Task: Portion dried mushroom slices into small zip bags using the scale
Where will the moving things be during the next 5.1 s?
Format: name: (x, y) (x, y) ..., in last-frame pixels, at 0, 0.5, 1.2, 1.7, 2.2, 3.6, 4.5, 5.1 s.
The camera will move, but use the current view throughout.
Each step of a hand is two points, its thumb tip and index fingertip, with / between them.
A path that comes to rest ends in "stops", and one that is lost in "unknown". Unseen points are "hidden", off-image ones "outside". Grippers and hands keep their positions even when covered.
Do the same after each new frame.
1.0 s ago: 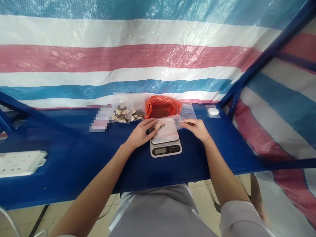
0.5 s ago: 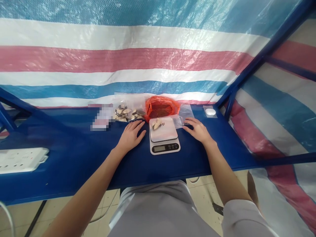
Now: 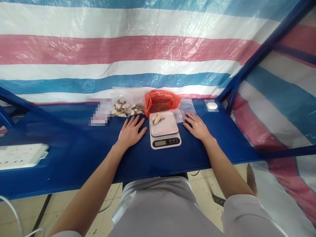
small clear zip bag with mushroom slices: (166, 118) (166, 118) (166, 118) (166, 118) (167, 120) (164, 118) (161, 121) (161, 123)
left hand: (145, 128)/(143, 119) (145, 128)/(145, 119) (145, 128)/(145, 118) (147, 125)/(147, 116) (157, 127)/(160, 120) (162, 103)/(159, 107) (154, 106)/(156, 107) (150, 107)/(150, 109)
right hand: (183, 123)/(182, 117) (184, 123)/(182, 117) (184, 124)/(182, 117) (190, 113)/(187, 112) (178, 116)/(179, 115) (172, 100)/(170, 100) (166, 103)/(166, 107) (167, 105)/(166, 108)

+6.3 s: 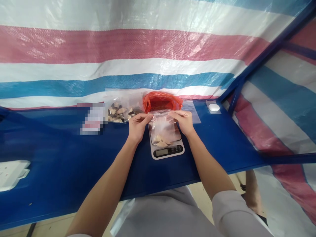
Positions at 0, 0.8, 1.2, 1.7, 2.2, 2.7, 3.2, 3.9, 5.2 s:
left hand: (152, 115)/(150, 117) (154, 117)/(152, 117) (154, 117)/(152, 118) (158, 117)/(155, 117) (158, 116)/(157, 117) (156, 117)/(155, 119) (154, 117)/(153, 118) (157, 118)/(156, 120) (159, 118)/(159, 118)

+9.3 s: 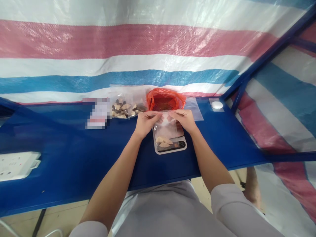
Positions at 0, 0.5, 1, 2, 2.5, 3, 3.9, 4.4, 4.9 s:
small clear zip bag with mushroom slices: (167, 130) (168, 130) (166, 128) (137, 105) (119, 93) (125, 97) stops
left hand: (163, 114)/(163, 115) (164, 115)/(163, 115) (158, 112)/(159, 113) (119, 94)/(121, 94) (121, 106)/(119, 91) (124, 107)/(125, 99) (125, 108)/(126, 101) (145, 127)/(145, 120) (147, 129)/(146, 119)
right hand: (170, 113)/(168, 116) (170, 114)/(168, 116) (171, 111)/(169, 114) (139, 103)/(139, 104) (116, 83)/(118, 85) unknown

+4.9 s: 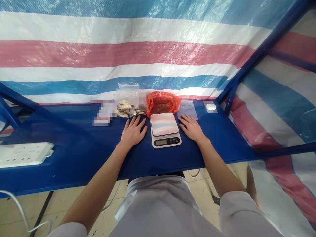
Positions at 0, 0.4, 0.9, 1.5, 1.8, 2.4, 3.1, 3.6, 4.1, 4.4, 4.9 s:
small clear zip bag with mushroom slices: (128, 98) (128, 98) (128, 98) (128, 98) (128, 98) (128, 98) (128, 98) (130, 98) (141, 100) (154, 110) (152, 114)
right hand: (180, 124)/(178, 118) (181, 124)/(178, 118) (181, 124)/(178, 118) (181, 124)/(178, 118) (181, 122)/(178, 116) (180, 117)/(176, 114) (180, 116)/(177, 113) (181, 116)/(177, 112) (176, 113)/(170, 108) (167, 111)/(165, 104) (163, 112)/(163, 110)

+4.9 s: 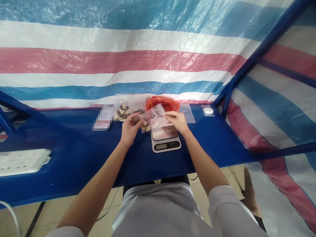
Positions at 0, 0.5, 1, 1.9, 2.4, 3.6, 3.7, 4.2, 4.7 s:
small clear zip bag with mushroom slices: (152, 118) (157, 120) (157, 124) (159, 125) stops
left hand: (145, 121)/(140, 114) (158, 114)/(158, 115) (159, 113)/(157, 118) (160, 119)/(158, 123) (159, 119)/(159, 125) (159, 120)/(160, 124) (160, 121)/(161, 124) (159, 121)/(160, 125) (159, 122)/(158, 126)
right hand: (163, 116)/(163, 114) (160, 116)/(159, 114) (159, 119)/(157, 119) (160, 119)/(160, 121) (160, 120)/(159, 120) stops

